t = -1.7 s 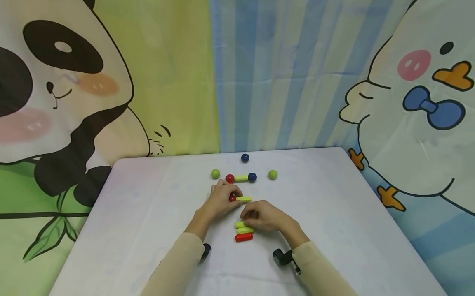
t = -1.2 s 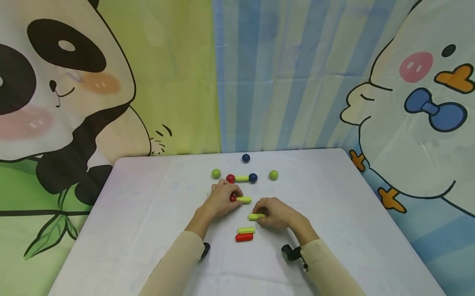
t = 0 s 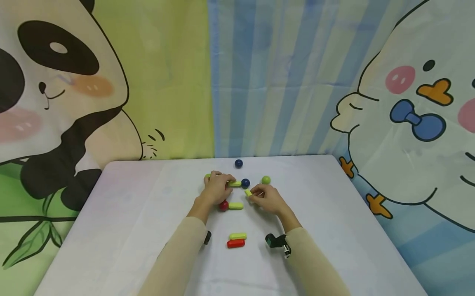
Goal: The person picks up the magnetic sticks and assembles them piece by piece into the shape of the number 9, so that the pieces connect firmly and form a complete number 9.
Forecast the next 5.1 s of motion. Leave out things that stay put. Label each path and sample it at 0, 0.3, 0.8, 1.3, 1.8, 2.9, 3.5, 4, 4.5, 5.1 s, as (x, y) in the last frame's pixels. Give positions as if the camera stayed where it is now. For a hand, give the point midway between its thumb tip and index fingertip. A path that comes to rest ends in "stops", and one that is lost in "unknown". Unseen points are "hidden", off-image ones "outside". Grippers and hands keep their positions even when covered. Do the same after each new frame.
dark blue magnetic ball: (238, 164) (238, 164) (238, 164) (238, 164) (238, 164) (238, 164) (238, 163) (240, 167) (244, 178) (249, 203)
left hand: (232, 185) (230, 184) (231, 184) (232, 184) (232, 191) (234, 211) stops
right hand: (248, 196) (247, 195) (246, 192) (247, 189) (247, 189) (240, 167) (233, 165) (235, 168) (241, 178) (245, 204)

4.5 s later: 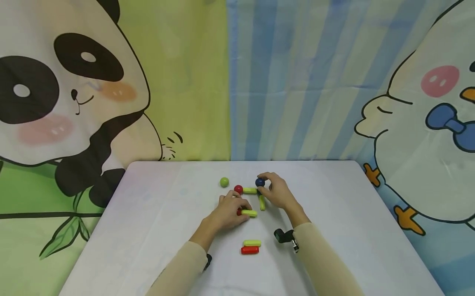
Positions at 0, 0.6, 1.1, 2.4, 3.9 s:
dark blue magnetic ball: (260, 183) (264, 209) (262, 213) stops
right hand: (257, 182) (261, 210) (259, 215) (262, 204) (257, 203)

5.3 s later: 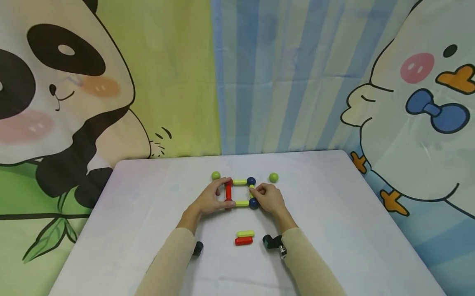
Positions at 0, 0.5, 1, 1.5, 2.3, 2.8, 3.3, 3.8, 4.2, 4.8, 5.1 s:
yellow-green magnetic stick: (246, 234) (246, 234) (246, 234) (246, 234) (247, 231) (250, 220) (258, 215) stops
right hand: (251, 193) (252, 190) (248, 212) (244, 232) (246, 234) (247, 222) (256, 218) (257, 220) (255, 218) (255, 209) (254, 205)

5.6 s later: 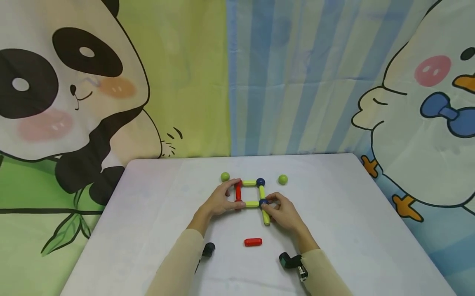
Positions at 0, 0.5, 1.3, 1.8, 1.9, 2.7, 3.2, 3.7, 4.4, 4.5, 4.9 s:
green magnetic ball: (283, 179) (283, 179) (283, 179) (283, 179) (283, 180) (284, 189) (287, 203) (286, 215) (281, 229) (279, 229) (276, 233)
left hand: (241, 194) (240, 193) (244, 221) (242, 217) (242, 215) (240, 212) (240, 211) (240, 208) (259, 214) (262, 213) (267, 218)
right hand: (263, 204) (261, 200) (261, 200) (270, 188) (273, 184) (281, 190) (284, 203) (282, 216) (277, 231) (275, 231) (273, 235)

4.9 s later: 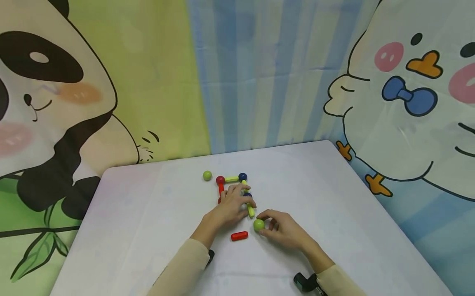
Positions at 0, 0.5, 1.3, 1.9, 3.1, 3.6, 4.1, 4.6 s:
green magnetic ball: (207, 175) (207, 175) (207, 175) (207, 175) (207, 175) (206, 179) (204, 184) (205, 199)
left hand: (250, 212) (250, 211) (250, 211) (246, 206) (212, 179) (209, 179) (205, 184) (206, 200)
right hand: (256, 227) (254, 227) (252, 224) stops

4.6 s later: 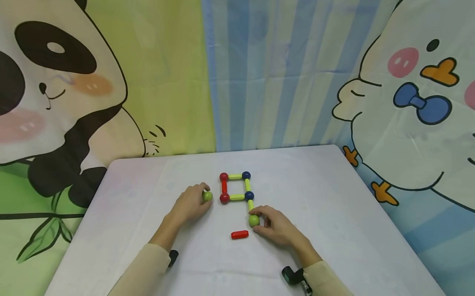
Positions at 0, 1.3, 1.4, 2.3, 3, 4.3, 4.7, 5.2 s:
green magnetic ball: (208, 196) (213, 219) (213, 220) hidden hidden hidden (214, 220) (214, 222)
red magnetic stick: (240, 234) (240, 234) (240, 234) (240, 235) (239, 229) (239, 222) stops
left hand: (208, 197) (219, 222) (222, 223) (239, 239) (237, 233) (232, 225) (217, 224) (216, 226)
right hand: (250, 223) (249, 222) (249, 222) (248, 219) (248, 219) (245, 219) (240, 224) (238, 224)

